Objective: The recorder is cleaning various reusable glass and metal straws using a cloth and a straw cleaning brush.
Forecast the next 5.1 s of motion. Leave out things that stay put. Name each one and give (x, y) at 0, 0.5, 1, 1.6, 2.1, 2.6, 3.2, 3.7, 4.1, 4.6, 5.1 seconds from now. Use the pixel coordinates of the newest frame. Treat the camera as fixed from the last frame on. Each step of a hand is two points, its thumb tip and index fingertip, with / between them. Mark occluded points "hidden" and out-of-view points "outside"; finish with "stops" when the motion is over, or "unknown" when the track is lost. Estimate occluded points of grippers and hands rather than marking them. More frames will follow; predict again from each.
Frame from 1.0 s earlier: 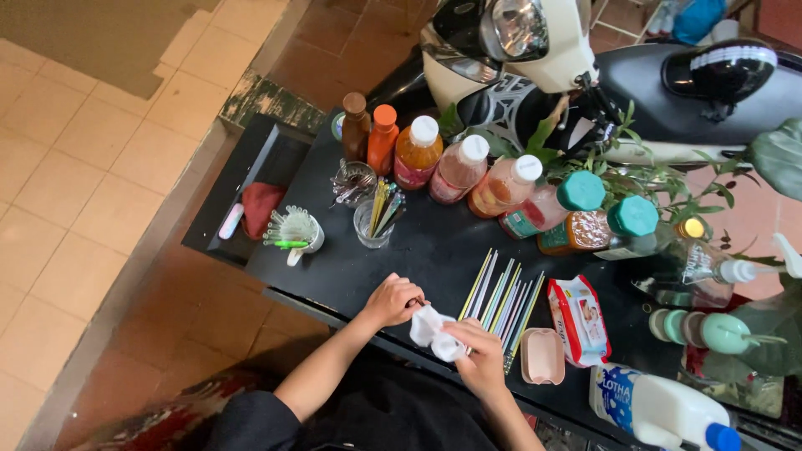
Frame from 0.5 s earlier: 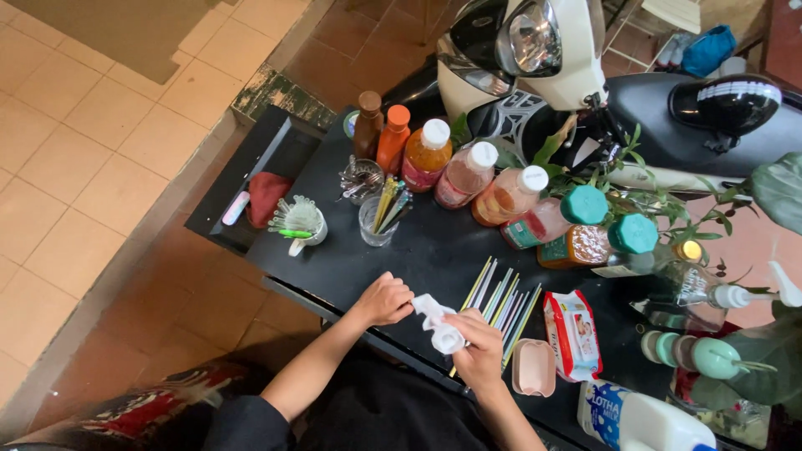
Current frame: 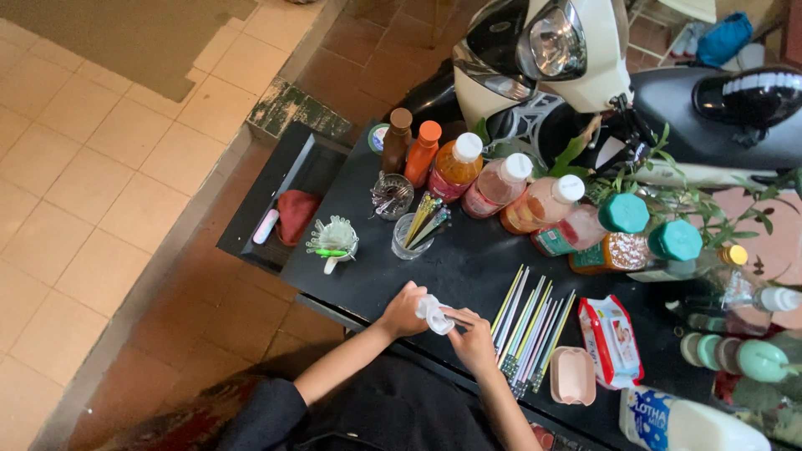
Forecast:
white cleaning wipe: (434, 314) (430, 311) (474, 319) (474, 320) (439, 312) (462, 329) (493, 328) (449, 322) (452, 334) (482, 333) (481, 339)
black metal straw: (456, 318) (446, 326) hidden hidden (453, 322) hidden hidden hidden hidden hidden (498, 354)
left hand: (442, 317)/(435, 314) (437, 319)/(435, 317) (446, 312)/(446, 311) (449, 317)/(447, 316) (438, 319)/(440, 317) (442, 323)/(441, 316) (457, 320)/(456, 316) (440, 327)/(438, 320) (443, 337)/(441, 328) (450, 328)/(451, 324) (466, 340)/(464, 337)
right hand: (447, 325)/(443, 311) (438, 319)/(438, 305) (479, 325)/(477, 311) (484, 325)/(480, 311) (444, 320)/(443, 307) (471, 332)/(470, 320) (498, 335)/(495, 319) (455, 333)/(455, 320) (460, 346)/(455, 327) (490, 340)/(487, 327) (494, 352)/(482, 333)

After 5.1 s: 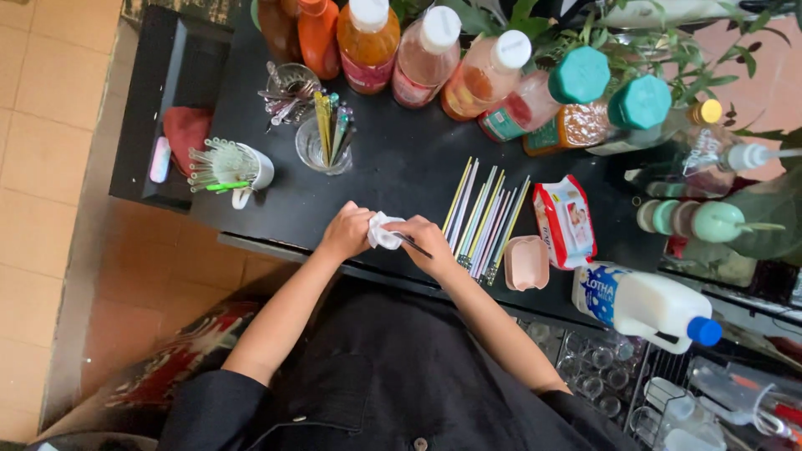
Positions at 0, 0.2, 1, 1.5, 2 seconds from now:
white cleaning wipe: (385, 232) (400, 236) (420, 228) (480, 235) (429, 229)
black metal straw: (411, 243) (404, 240) (379, 229) (425, 189) (433, 179)
left hand: (381, 231)/(377, 229) (381, 230)/(374, 233) (366, 233)/(363, 230) (406, 246)/(392, 248) (289, 96)/(271, 51)
right hand: (401, 242)/(384, 226) (413, 242)/(405, 226) (426, 241)/(426, 237) (479, 246)/(482, 236) (432, 237)/(427, 224)

